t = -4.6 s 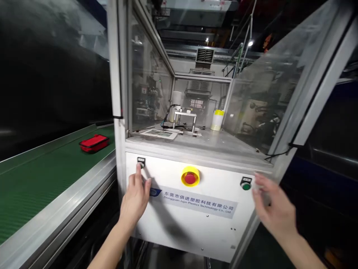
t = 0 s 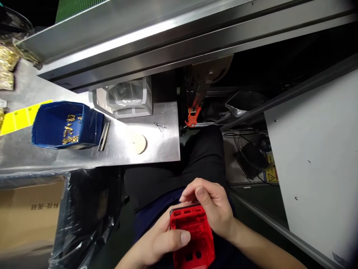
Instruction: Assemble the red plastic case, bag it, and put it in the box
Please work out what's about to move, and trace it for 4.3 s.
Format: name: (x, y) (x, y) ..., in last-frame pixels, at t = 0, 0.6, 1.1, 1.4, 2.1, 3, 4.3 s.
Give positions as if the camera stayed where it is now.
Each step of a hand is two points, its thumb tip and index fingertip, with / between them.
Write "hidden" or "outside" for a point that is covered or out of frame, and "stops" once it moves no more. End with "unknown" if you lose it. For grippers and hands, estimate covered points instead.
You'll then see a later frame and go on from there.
red plastic case with black trim: (192, 238) (190, 232) (188, 228) (186, 230) (175, 236) (180, 221) (182, 225)
small metal nail clipper: (159, 126) (159, 126) (159, 126) (159, 126) (161, 129) (181, 200) (179, 152)
left hand: (193, 237)/(203, 228) (190, 229)/(200, 222) (188, 224)/(202, 216) (185, 228)/(203, 210) (154, 251)/(187, 197) (178, 225)/(180, 179) (175, 229)/(184, 185)
right hand: (196, 189)/(185, 200) (196, 184)/(191, 199) (208, 182)/(195, 190) (205, 172)/(197, 187) (159, 133)/(161, 127) (185, 208)/(179, 204) (180, 160)/(179, 153)

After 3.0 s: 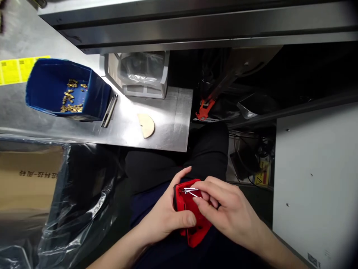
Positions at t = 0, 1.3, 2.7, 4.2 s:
red plastic case with black trim: (192, 212) (193, 216) (195, 217) (192, 182)
small metal nail clipper: (190, 191) (190, 143) (207, 145) (167, 126)
left hand: (196, 217)/(190, 170) (191, 220)/(192, 177) (200, 224)/(195, 176) (184, 160)/(191, 158)
right hand: (198, 200)/(191, 195) (192, 151)/(191, 144) (210, 155)/(207, 148) (194, 202)/(193, 200)

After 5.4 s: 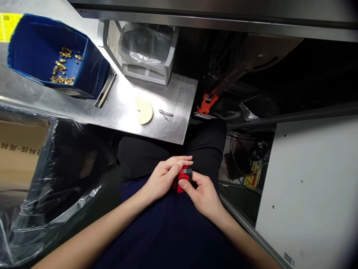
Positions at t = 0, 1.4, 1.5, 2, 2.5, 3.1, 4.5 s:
red plastic case with black trim: (184, 179) (178, 163) (177, 162) (175, 170) (174, 160) (179, 156) (146, 165)
left hand: (184, 161)/(194, 164) (179, 171)/(179, 144) (180, 174)/(181, 148) (164, 148)/(182, 153) (174, 149)/(178, 137) (189, 176)/(176, 134) (129, 143)/(150, 139)
right hand: (179, 180)/(178, 186) (181, 175)/(178, 181) (180, 173)/(177, 181) (178, 168)/(173, 168) (177, 157)/(173, 166) (189, 148)/(190, 159) (165, 151)/(166, 162)

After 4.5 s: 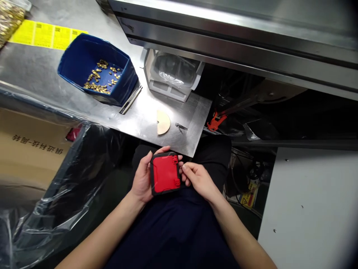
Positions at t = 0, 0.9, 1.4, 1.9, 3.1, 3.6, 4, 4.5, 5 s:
red plastic case with black trim: (166, 173) (151, 198) (156, 199) (152, 198) (150, 193) (150, 192) (150, 191) (150, 191) (133, 196)
beige half-round sponge: (163, 123) (170, 197) (160, 199) (154, 201) (163, 184) (158, 187) (163, 190) (164, 134) (164, 134)
left hand: (154, 152)/(170, 149) (146, 172)/(160, 171) (153, 175)/(165, 174) (151, 173)/(163, 171) (149, 168)/(161, 172) (149, 167)/(161, 171) (149, 165)/(161, 169) (142, 169)/(158, 170) (120, 184)/(135, 170)
right hand: (183, 162)/(181, 172) (169, 204)/(174, 200) (162, 205)/(172, 203) (155, 202)/(166, 200) (155, 192)/(165, 191) (155, 193)/(167, 192) (154, 190)/(164, 189) (172, 123)/(174, 116) (217, 128)/(211, 120)

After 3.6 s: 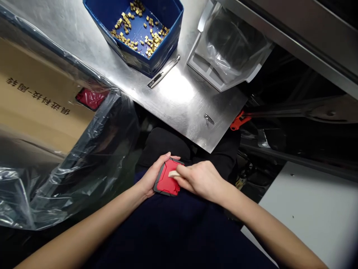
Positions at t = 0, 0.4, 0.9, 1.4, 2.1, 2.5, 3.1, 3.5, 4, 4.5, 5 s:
red plastic case with black trim: (168, 178) (169, 177) (170, 178) (157, 181) (164, 187) (173, 179) (157, 180) (168, 150) (183, 204) (180, 175) (174, 177)
beige half-round sponge: (175, 174) (181, 178) (191, 122) stops
orange air blow gun: (239, 121) (239, 121) (239, 121) (235, 124) (192, 185) (219, 172) (224, 185) (208, 201) (230, 188) (248, 142) (240, 127)
left hand: (170, 154)/(180, 159) (171, 152)/(180, 157) (167, 155)/(179, 158) (152, 170)/(159, 154) (167, 176)/(166, 162) (174, 199)/(177, 157) (150, 172)/(163, 155) (185, 154)/(166, 128) (170, 212)/(191, 167) (185, 173)/(184, 146) (177, 171)/(175, 151)
right hand: (178, 182)/(187, 182) (178, 179)/(185, 179) (210, 114)/(210, 104) (240, 128)/(237, 118) (200, 190)/(203, 185) (217, 184)/(226, 180) (221, 195)/(232, 192) (217, 205)/(219, 203) (229, 200)/(237, 193) (245, 148)/(245, 147) (235, 130)/(238, 133)

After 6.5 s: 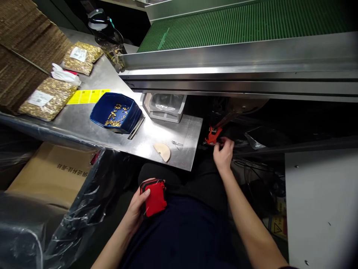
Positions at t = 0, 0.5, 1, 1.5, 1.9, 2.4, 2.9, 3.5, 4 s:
red plastic case with black trim: (154, 198) (154, 196) (177, 162) (174, 147) stops
beige half-round sponge: (163, 152) (146, 134) stops
small clear plastic bag: hidden hidden hidden hidden (165, 110) (205, 143) (213, 159) (200, 161) (185, 170)
left hand: (152, 187)/(154, 178) (152, 186)/(155, 178) (170, 147)/(168, 145) unknown
right hand: (216, 145)/(217, 135) (148, 141)/(151, 129) (177, 154)/(178, 150) (196, 161)/(194, 160) (194, 151)/(191, 152) (203, 147)/(204, 150) (211, 157)/(211, 168) (205, 168)/(217, 177) (194, 175)/(197, 176)

